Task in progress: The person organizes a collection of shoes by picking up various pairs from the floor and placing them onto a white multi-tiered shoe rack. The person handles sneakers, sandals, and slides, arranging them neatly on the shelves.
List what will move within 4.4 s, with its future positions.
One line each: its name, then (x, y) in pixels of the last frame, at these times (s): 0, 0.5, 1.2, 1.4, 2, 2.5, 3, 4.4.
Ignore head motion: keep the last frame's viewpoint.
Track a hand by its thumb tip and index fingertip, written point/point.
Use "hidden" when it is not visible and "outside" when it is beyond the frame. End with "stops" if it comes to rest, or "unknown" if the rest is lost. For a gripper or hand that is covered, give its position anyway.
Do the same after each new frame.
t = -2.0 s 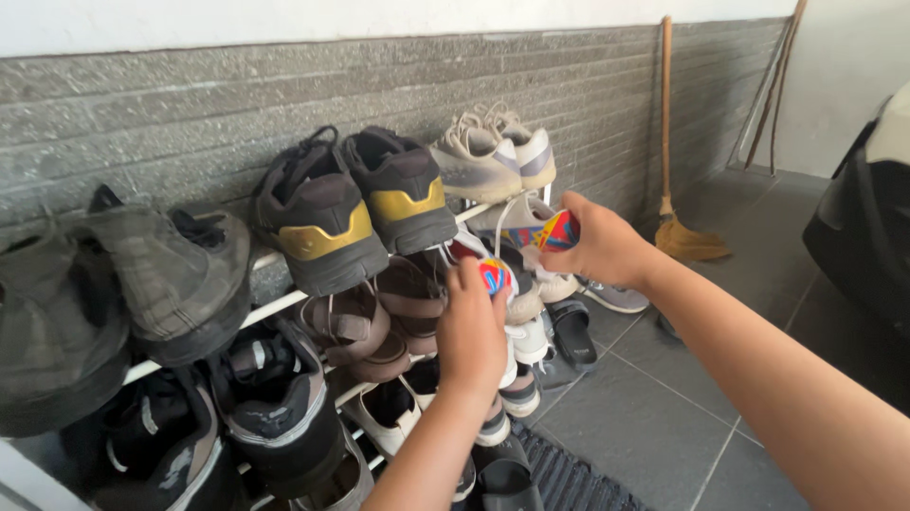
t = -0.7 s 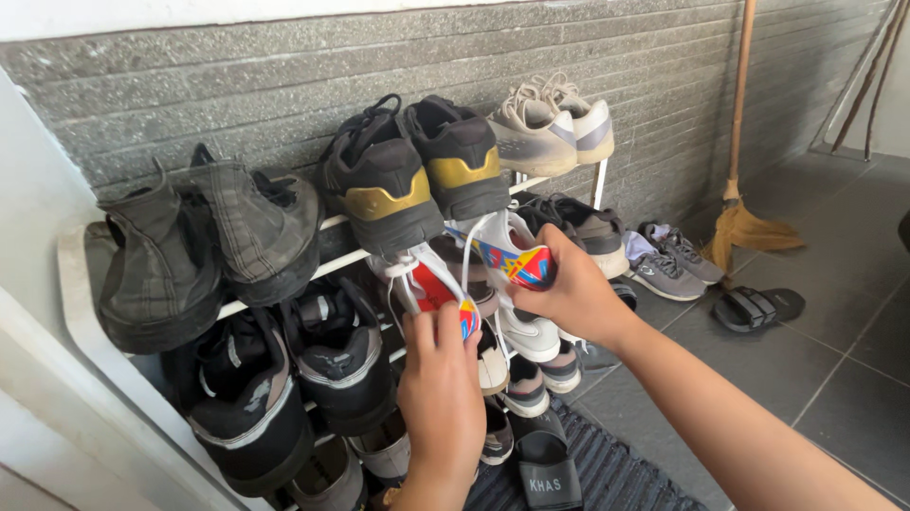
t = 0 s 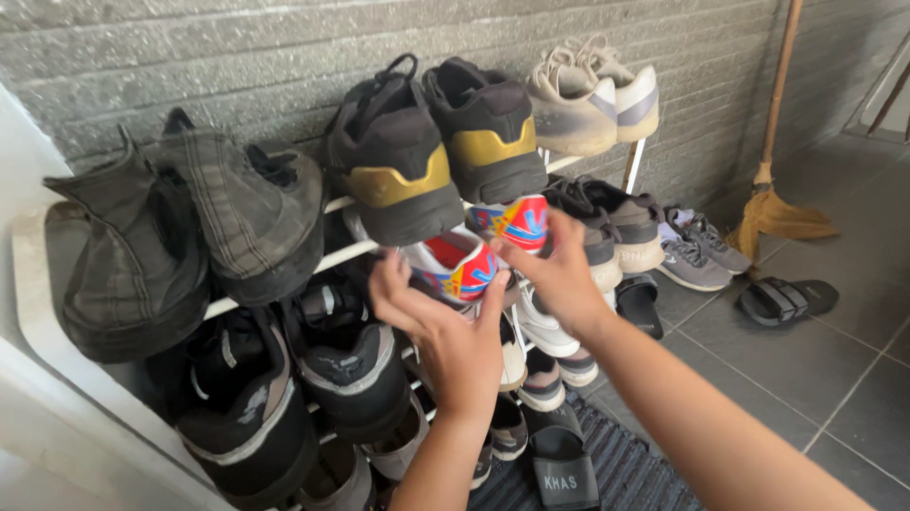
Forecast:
red, blue and white cleat: (445, 261) (454, 255) (450, 252) (435, 269) (449, 275) (444, 241) (434, 252) (434, 248)
left hand: (505, 272)/(392, 245) (504, 274)/(395, 230) (485, 264)/(394, 236) (494, 279)/(378, 258) (432, 313)/(389, 265) (465, 269)/(381, 241) (472, 294)/(437, 274) (525, 255)/(457, 225)
right hand: (495, 246)/(529, 202) (501, 247)/(532, 190) (484, 245)/(504, 205) (505, 264)/(545, 193) (442, 320)/(478, 229) (437, 278)/(474, 217) (424, 282)/(461, 223) (494, 237)/(517, 202)

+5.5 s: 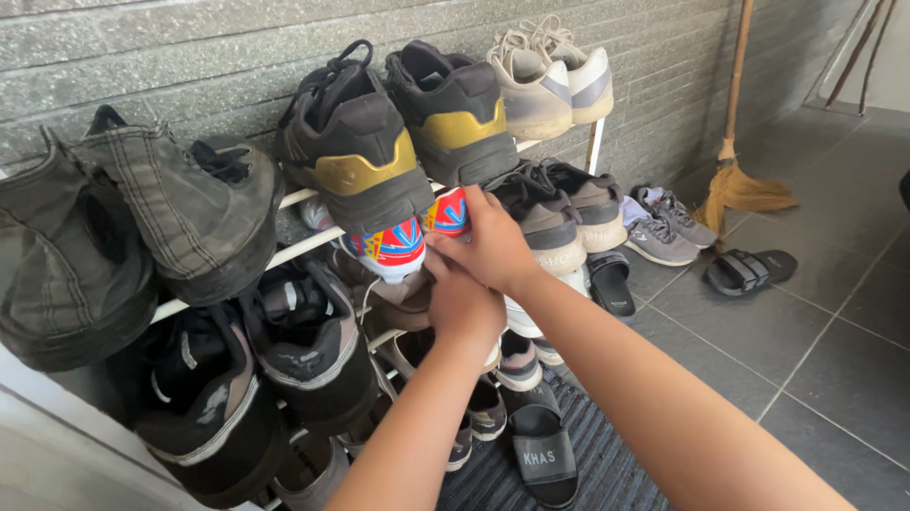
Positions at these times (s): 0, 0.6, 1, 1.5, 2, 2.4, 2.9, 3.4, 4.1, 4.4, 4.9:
left hand: (497, 279)/(452, 236) (505, 271)/(496, 255) (564, 294)/(555, 274) (565, 346)/(558, 324) (565, 353)/(555, 326) (564, 350)/(551, 317) (572, 353)/(553, 318) (573, 371)/(559, 334) (546, 415)/(526, 376) (545, 404)/(526, 364) (543, 370)/(526, 332)
right hand: (431, 239)/(458, 203) (504, 251)/(508, 232) (577, 284)/(580, 260) (578, 340)/(582, 312) (584, 352)/(591, 321) (582, 348)/(587, 317) (585, 349)/(592, 316) (584, 372)/(587, 338) (557, 411)/(559, 375) (556, 399)/(560, 363) (558, 369)/(563, 331)

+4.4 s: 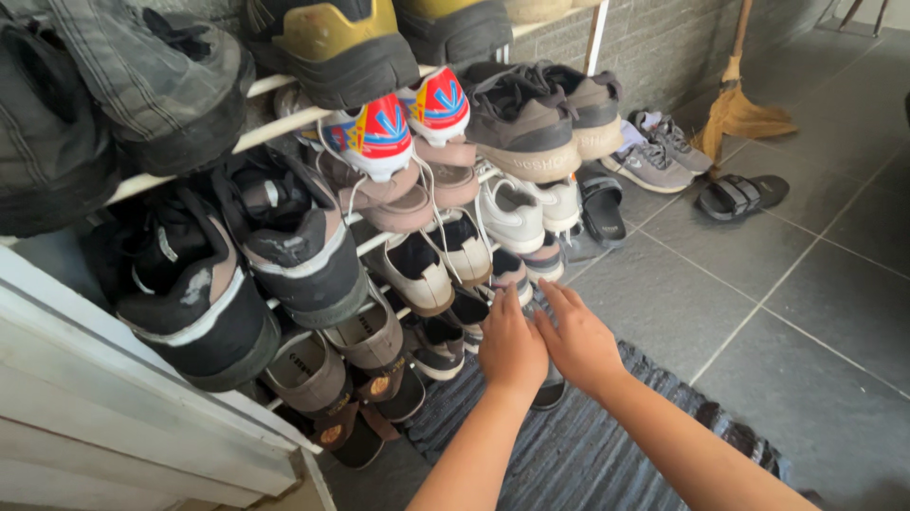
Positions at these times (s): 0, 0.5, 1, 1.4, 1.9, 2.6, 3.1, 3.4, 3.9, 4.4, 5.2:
black KHAS slide: (550, 390) (550, 390) (550, 390) (550, 390) (550, 390) (550, 390) (550, 390) (550, 390) (550, 390) (550, 390) (523, 373)
left hand: (528, 322)/(511, 285) (526, 285)/(512, 250) (532, 260)/(519, 225) (532, 257)/(518, 222) (537, 258)/(521, 226) (555, 264)/(541, 230) (598, 275)/(591, 236) (641, 288)/(632, 254) (625, 328)/(614, 296) (569, 338)/(556, 311) (516, 388)/(494, 377)
right hand: (537, 315)/(544, 283) (540, 283)/(548, 249) (546, 260)/(555, 223) (546, 259)/(555, 221) (548, 260)/(559, 222) (567, 265)/(577, 227) (614, 274)/(626, 234) (651, 287)/(665, 249) (636, 326)/(644, 292) (580, 338)/(592, 313) (542, 383)/(562, 371)

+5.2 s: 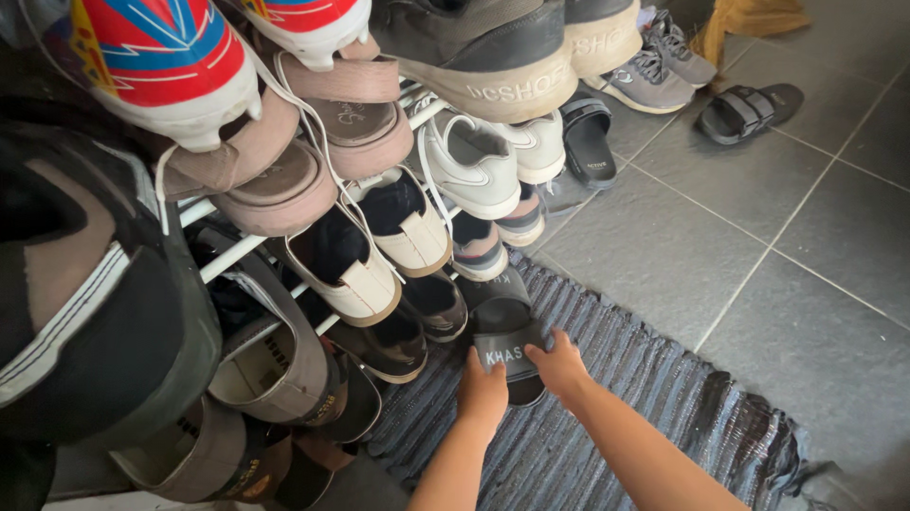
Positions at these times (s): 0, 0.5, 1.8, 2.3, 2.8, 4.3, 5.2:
black KHAS slide: (509, 352) (535, 404) (544, 371) (629, 443) outside (346, 414) (280, 316)
black KHAS slide: (496, 297) (496, 297) (526, 312) (595, 385) outside (178, 396) (161, 325)
left hand: (499, 360)/(472, 345) (505, 373)/(475, 358) (519, 348)/(477, 321) (548, 330)/(477, 274) (538, 333)/(446, 292) (326, 276)/(251, 268) (238, 254)/(253, 234)
right hand: (529, 347)/(553, 329) (549, 393)/(553, 380) (550, 354)/(550, 355) (632, 398)/(610, 389) (690, 382)/(652, 346) (418, 345)/(429, 315) (367, 277)/(387, 262)

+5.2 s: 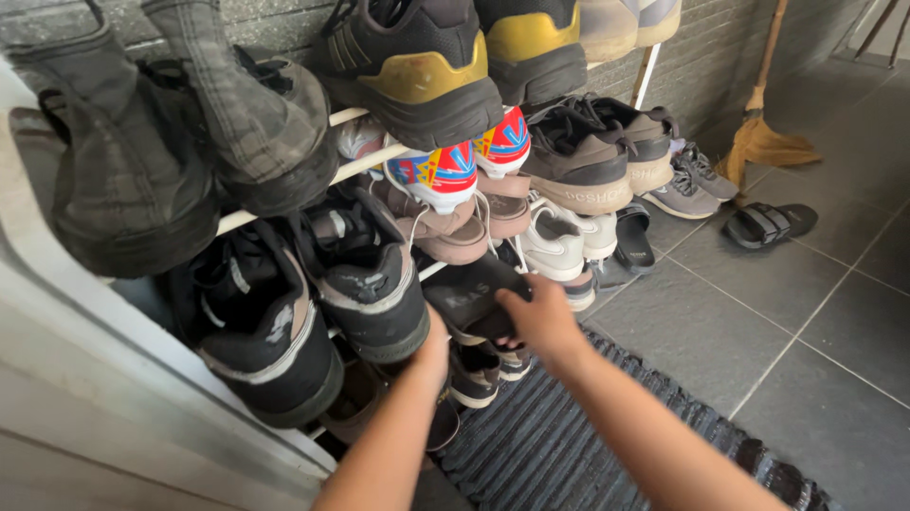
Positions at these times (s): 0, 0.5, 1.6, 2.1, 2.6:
black KHAS slide: (473, 298) (444, 291) (440, 282) stops
left hand: (418, 278)/(413, 271) (418, 262)/(409, 254) (417, 281)/(398, 264) (454, 272)/(423, 253) (585, 275)/(561, 242)
right hand: (499, 292)/(504, 288) (448, 273)/(455, 280) (395, 230)/(392, 200) (470, 262)/(469, 254) (575, 279)/(572, 244)

